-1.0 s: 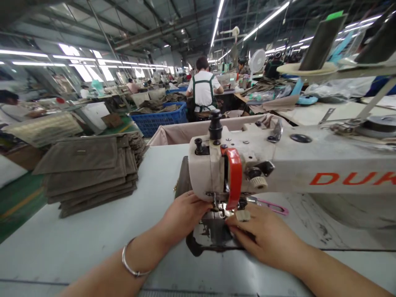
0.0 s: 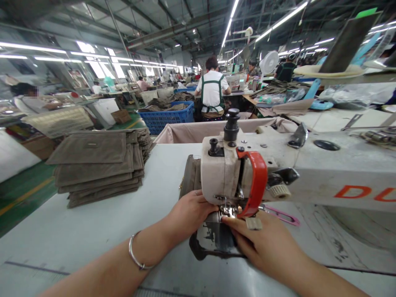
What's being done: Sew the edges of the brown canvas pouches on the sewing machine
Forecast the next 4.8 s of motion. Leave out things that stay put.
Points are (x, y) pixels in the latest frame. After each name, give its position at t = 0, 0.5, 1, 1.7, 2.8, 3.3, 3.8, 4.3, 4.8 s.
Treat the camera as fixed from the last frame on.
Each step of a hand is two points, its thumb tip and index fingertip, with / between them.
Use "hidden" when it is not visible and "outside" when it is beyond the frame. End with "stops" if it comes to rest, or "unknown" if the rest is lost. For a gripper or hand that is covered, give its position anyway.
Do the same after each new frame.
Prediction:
brown canvas pouch: (192, 181) (209, 254) (190, 251) (192, 223) (191, 198) (193, 204) (190, 199) stops
left hand: (215, 208)/(220, 211) (225, 266)/(221, 245) outside/(229, 249) (218, 253)/(226, 231) (210, 225)/(218, 216) (221, 233)/(226, 228) (223, 221)/(225, 222) (220, 217)/(223, 217) (219, 218)/(221, 218)
right hand: (238, 229)/(223, 220) (245, 240)/(228, 239) (246, 256)/(234, 259) (249, 241)/(227, 232) (246, 224)/(238, 219) (237, 235)/(225, 232) (237, 228)/(226, 228) (236, 223)/(226, 221) (235, 221)/(227, 223)

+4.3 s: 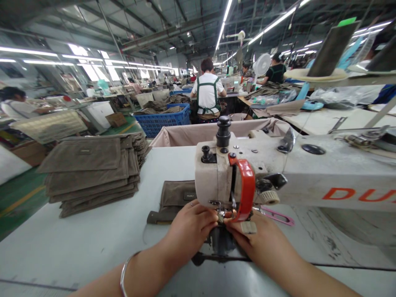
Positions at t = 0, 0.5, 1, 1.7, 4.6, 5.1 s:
brown canvas pouch: (185, 201) (184, 201) (185, 200) (180, 238) hidden hidden
left hand: (218, 220)/(220, 220) (216, 221)/(219, 221) (215, 220)/(219, 221) outside/(203, 254) unknown

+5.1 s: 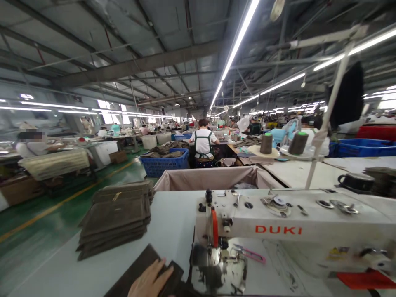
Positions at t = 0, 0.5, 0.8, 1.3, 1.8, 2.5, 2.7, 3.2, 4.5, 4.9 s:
brown canvas pouch: hidden outside outside outside outside (184, 270) (185, 271) (185, 266) (190, 262) (190, 262)

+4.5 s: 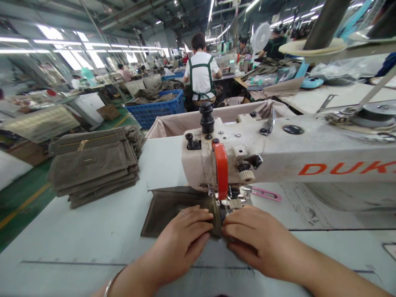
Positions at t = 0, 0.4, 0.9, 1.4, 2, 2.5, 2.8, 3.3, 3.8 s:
brown canvas pouch: (182, 214) (181, 214) (181, 214) (180, 201) (182, 200) (180, 187) (182, 180) (179, 187) (188, 254)
left hand: (206, 234)/(217, 228) (208, 239)/(222, 225) (213, 238)/(225, 227) (212, 222)/(221, 216) (212, 231)/(219, 230) (210, 210)/(216, 209) (209, 198)/(213, 199) (208, 198)/(214, 198) unknown
right hand: (231, 241)/(223, 240) (231, 246)/(222, 245) (228, 254)/(226, 255) (226, 241)/(216, 238) (232, 235)/(217, 233) (228, 225)/(217, 212) stops

